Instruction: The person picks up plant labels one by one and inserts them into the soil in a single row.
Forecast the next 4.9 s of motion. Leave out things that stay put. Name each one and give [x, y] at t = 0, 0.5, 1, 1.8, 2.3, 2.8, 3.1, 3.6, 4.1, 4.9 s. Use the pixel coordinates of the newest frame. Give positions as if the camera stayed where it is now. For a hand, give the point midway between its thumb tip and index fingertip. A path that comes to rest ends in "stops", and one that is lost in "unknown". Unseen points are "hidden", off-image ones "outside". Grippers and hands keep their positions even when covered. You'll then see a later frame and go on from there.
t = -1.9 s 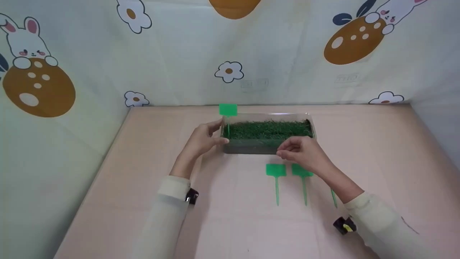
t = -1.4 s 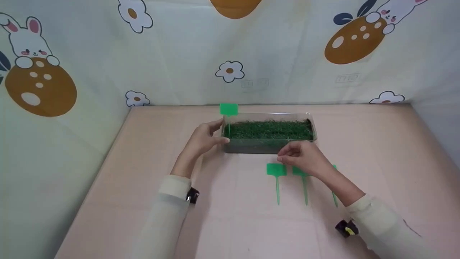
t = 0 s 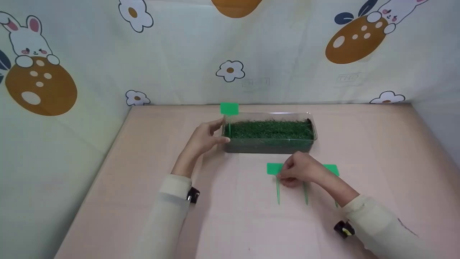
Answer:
green T-shaped plant label: [276, 171] [276, 171] [274, 172] [267, 171] [265, 166] [263, 157] [261, 153] [259, 138] [254, 123] [248, 104]
right hand: [277, 180] [277, 187] [278, 190] [272, 184] [272, 179] [269, 172] [267, 169] [264, 154] [256, 139] [245, 119]

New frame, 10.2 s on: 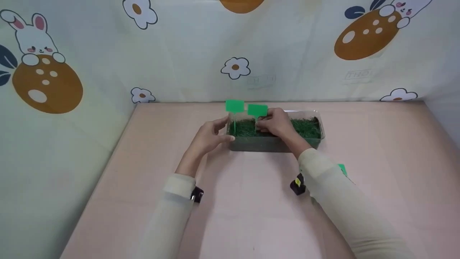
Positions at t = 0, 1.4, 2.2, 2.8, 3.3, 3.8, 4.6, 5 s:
right hand: [254, 123] [261, 120] [270, 118] [275, 117] [277, 118] [281, 123] [291, 136] [297, 144]

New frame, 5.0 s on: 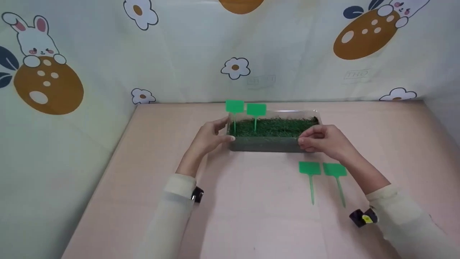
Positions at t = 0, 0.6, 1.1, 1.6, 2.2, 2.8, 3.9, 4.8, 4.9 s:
right hand: [297, 143] [303, 150] [307, 154] [310, 159] [312, 163] [313, 169] [311, 181] [311, 185] [311, 185]

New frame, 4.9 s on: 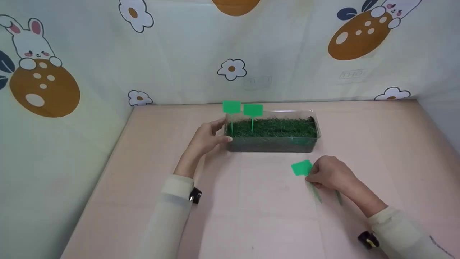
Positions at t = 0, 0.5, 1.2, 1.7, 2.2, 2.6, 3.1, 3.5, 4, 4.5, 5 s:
green T-shaped plant label: [303, 170] [301, 170] [297, 164] [295, 160] [294, 153] [292, 146] [290, 141] [288, 135] [286, 130] [285, 124] [285, 115]
right hand: [308, 185] [306, 182] [302, 175] [301, 172] [300, 165] [298, 160] [295, 154] [293, 149] [290, 144] [288, 139] [286, 130]

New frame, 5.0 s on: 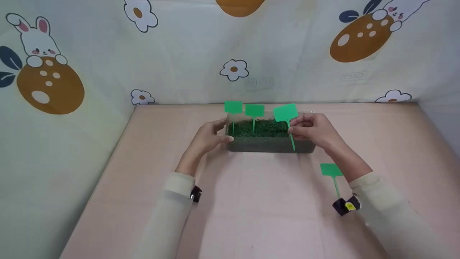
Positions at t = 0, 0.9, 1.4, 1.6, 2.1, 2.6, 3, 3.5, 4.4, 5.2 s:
green T-shaped plant label: [286, 115] [281, 101] [279, 104] [279, 107] [279, 109] [278, 110] stops
right hand: [287, 130] [277, 115] [273, 114] [273, 117] [274, 118] [273, 120] [274, 121] [273, 123] [274, 126] [279, 124]

